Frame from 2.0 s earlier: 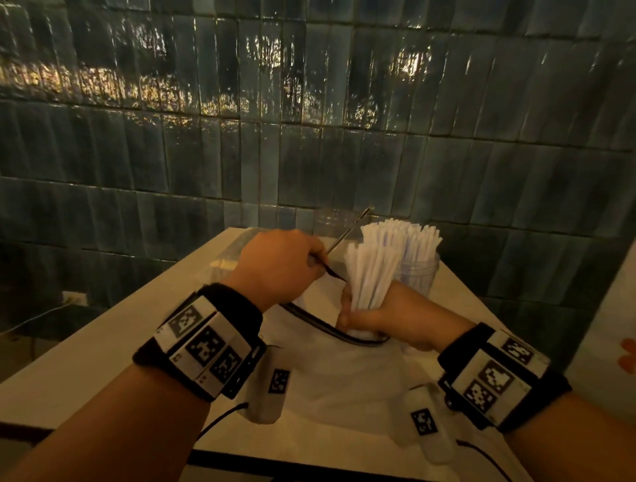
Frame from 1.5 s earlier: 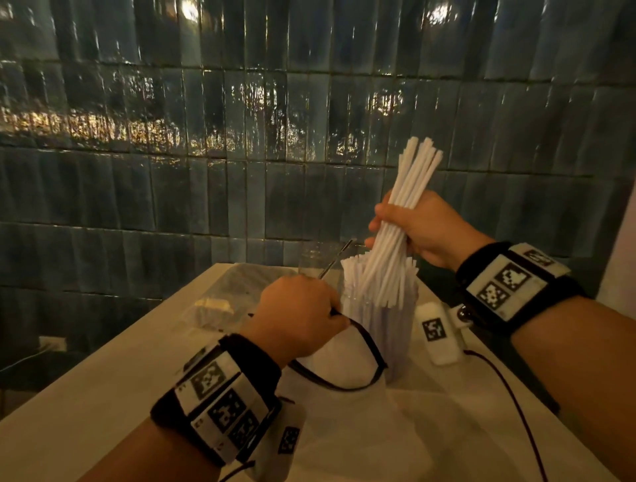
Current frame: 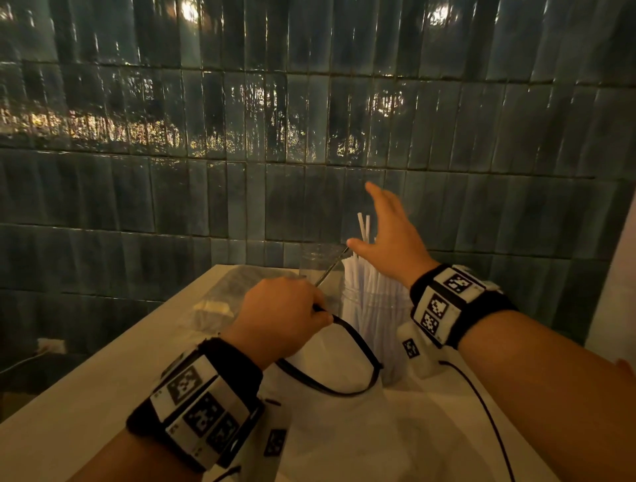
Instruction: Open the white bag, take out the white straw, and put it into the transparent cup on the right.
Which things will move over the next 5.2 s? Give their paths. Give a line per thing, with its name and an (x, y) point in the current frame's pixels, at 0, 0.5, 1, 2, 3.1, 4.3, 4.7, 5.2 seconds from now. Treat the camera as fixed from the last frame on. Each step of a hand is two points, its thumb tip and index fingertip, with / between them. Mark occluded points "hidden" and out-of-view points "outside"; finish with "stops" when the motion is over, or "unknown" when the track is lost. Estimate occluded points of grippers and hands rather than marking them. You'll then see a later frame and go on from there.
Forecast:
white bag with black zipper: (336, 417) (333, 420) (332, 416) (334, 415) (326, 415) (306, 426) (318, 425) (327, 426)
bunch of white straws: hidden hidden hidden hidden hidden (303, 337) (325, 336) (338, 338)
left hand: (335, 308)/(326, 311) (334, 308)/(323, 312) (332, 306)/(324, 311) (334, 307)/(325, 311) (325, 309)/(315, 316) (326, 325)/(313, 283) (335, 341)/(330, 299) (303, 317)/(321, 302)
right hand: (347, 237)/(368, 183) (362, 259)/(365, 229) (351, 265)/(354, 237) (356, 258)/(358, 269) (321, 336)/(328, 339) (283, 357)/(280, 340) (307, 365)/(311, 354) (306, 360)/(313, 361)

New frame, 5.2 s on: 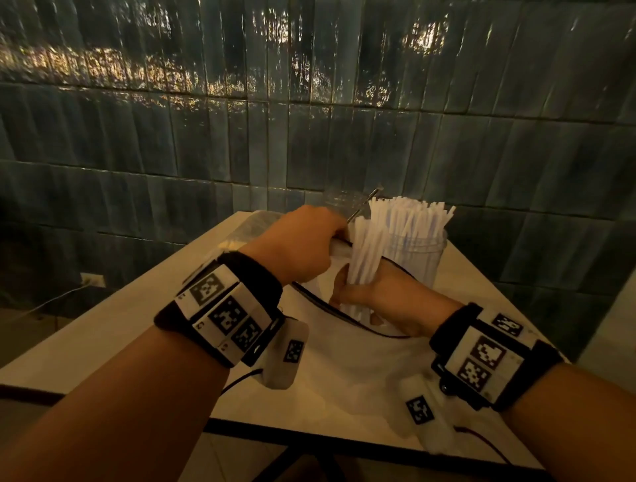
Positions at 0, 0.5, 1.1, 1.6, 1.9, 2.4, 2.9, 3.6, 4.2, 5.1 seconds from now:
white bag with black zipper: (348, 353) (333, 313) (331, 330) (336, 325) (335, 338) (346, 318) (373, 323) stops
bunch of white straws: (364, 273) (366, 200) (386, 199) (394, 213) (399, 220) (422, 191) (431, 167) (425, 177) (435, 153) (415, 203)
transparent cup of white straws: (413, 258) (413, 258) (413, 258) (413, 258) (413, 258) (413, 258) (413, 258) (431, 261) (426, 257) (425, 255)
left hand: (328, 253)/(347, 240) (293, 197)/(311, 196) (329, 243)/(343, 240) (323, 222)/(335, 225) (341, 270)/(354, 272) (363, 350)/(336, 331) (385, 273)/(372, 274) (416, 277)/(401, 241) (378, 275)/(396, 229) (391, 261)/(406, 233)
right hand: (330, 292)/(337, 293) (338, 200)/(336, 206) (368, 178)/(370, 188) (375, 195)/(380, 207) (379, 200)/(381, 216) (404, 171)/(405, 185) (409, 147)/(416, 156) (399, 174)/(409, 179) (413, 148)/(422, 151) (391, 192)/(406, 187)

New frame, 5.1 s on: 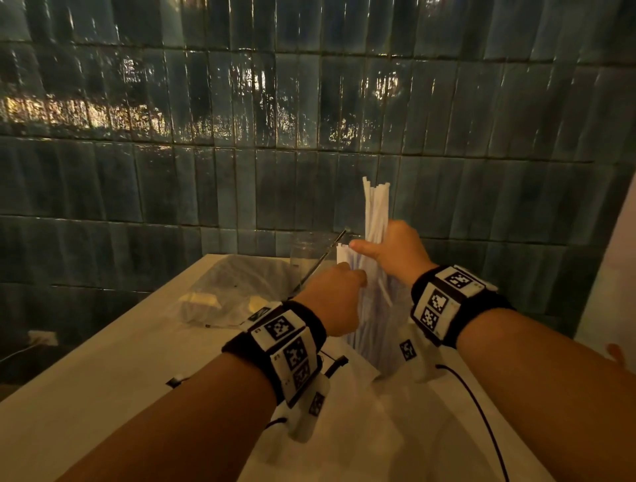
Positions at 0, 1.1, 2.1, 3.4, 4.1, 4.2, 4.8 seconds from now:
left hand: (353, 310)/(367, 279) (348, 312)/(369, 272) (345, 311)/(367, 275) (351, 316)/(369, 284) (353, 321)/(367, 284) stops
right hand: (349, 239)/(364, 232) (352, 247)/(368, 242) (345, 223)/(346, 204) (351, 245)/(351, 235) (347, 248)/(340, 248) (351, 247)/(341, 250) (359, 248)/(348, 240)

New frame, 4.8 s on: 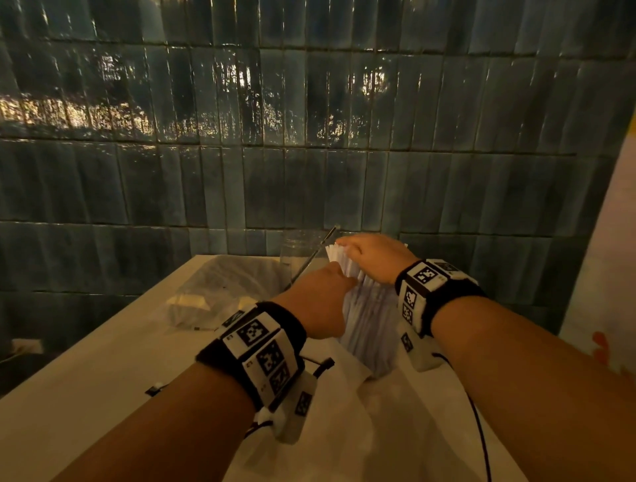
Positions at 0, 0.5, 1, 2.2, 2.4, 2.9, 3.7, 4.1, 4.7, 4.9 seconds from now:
white bag with black zipper: (330, 386) (330, 386) (239, 409) (234, 386) (242, 394) (238, 400) (330, 387) stops
bunch of white straws: hidden hidden (243, 386) (253, 416) (253, 417) (260, 358) (269, 332) (273, 348) (312, 277) (334, 258)
transparent cup of white straws: (371, 313) (354, 312) stops
left hand: (342, 321)/(356, 281) (332, 328)/(340, 293) (238, 377)/(262, 337) (227, 340)/(265, 312) (245, 391)/(267, 325) (245, 321)/(253, 333) (273, 304)/(264, 240) (291, 285)/(300, 269) (313, 313)/(280, 244) (322, 351)/(319, 276)
right hand: (347, 244)/(336, 237) (331, 269)/(327, 265) (281, 366)/(245, 352) (260, 404)/(244, 402) (264, 413)/(247, 395) (257, 384)/(256, 367) (246, 343)/(249, 340) (243, 365)/(248, 342) (281, 288)/(291, 273) (305, 267)/(321, 251)

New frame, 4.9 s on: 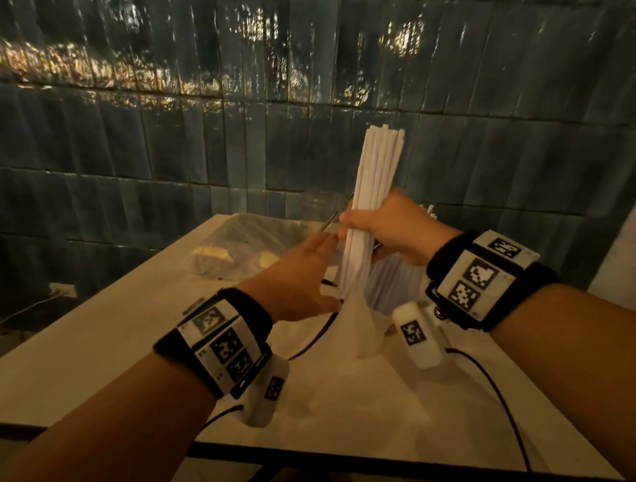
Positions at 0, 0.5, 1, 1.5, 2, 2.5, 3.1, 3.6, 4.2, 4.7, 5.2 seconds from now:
bunch of white straws: (367, 211) (416, 173) (403, 199) (398, 199) (398, 206) (386, 226) hidden hidden hidden hidden hidden
transparent cup of white straws: (397, 273) (401, 270) (397, 264) (398, 262) (400, 261) (399, 259) (402, 260) (403, 260) (393, 257) (401, 259) (384, 259)
left hand: (348, 301)/(348, 230) (383, 287)/(384, 229) (380, 284)/(390, 234) (379, 280)/(389, 231) (381, 280)/(392, 232) (374, 278)/(389, 231) (374, 282)/(392, 232) (377, 281)/(393, 232) (373, 281)/(393, 233) (379, 280)/(393, 236) (355, 259)/(368, 234)
right hand: (336, 219)/(351, 206) (387, 177)/(399, 170) (381, 196)/(393, 188) (376, 184)/(388, 178) (384, 171)/(393, 162) (387, 180)/(382, 162) (374, 194)/(385, 153) (368, 206)/(365, 189) (355, 194)/(370, 195) (374, 207)/(362, 201) (355, 218)/(348, 202)

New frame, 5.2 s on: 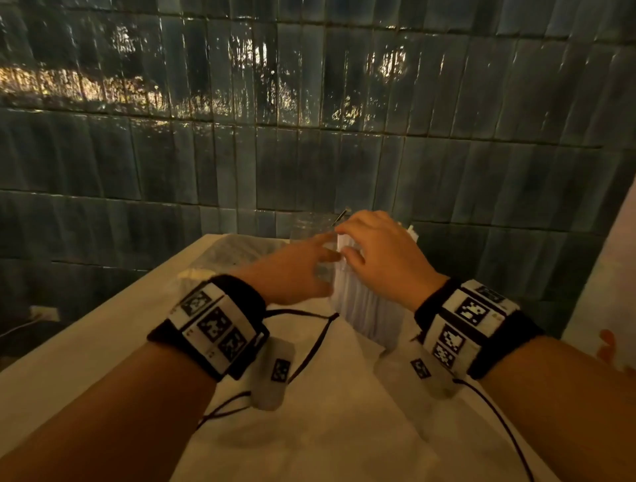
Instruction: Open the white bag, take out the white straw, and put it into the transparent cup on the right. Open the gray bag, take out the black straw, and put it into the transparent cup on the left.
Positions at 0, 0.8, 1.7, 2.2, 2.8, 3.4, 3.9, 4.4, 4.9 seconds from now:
white bag with black zipper: (313, 358) (280, 399) (219, 379) (216, 374) (223, 356) stops
transparent cup of white straws: (370, 298) (370, 298) (422, 312) (436, 308) (450, 289) stops
gray bag with yellow labels: (234, 258) (234, 258) (234, 258) (234, 258) (237, 271) (251, 270) (250, 263) (240, 225) (214, 213)
transparent cup with one black straw: (313, 232) (313, 232) (313, 232) (313, 232) (303, 244) (312, 247) (317, 250) (323, 269) (322, 307)
left hand: (339, 286)/(353, 260) (283, 410)/(282, 374) (236, 384)/(206, 355) (232, 365)/(201, 343) (217, 240)/(203, 245) (222, 249)/(204, 260) (231, 254)/(223, 245) (240, 219)/(231, 222) (227, 235)/(195, 214)
right hand: (338, 245)/(332, 228) (306, 319)/(295, 311) (382, 318)/(377, 282) (390, 317)/(383, 285) (306, 254)/(305, 239) (298, 244)/(301, 216) (305, 231)/(305, 228) (312, 242)/(312, 237) (315, 282)/(311, 272)

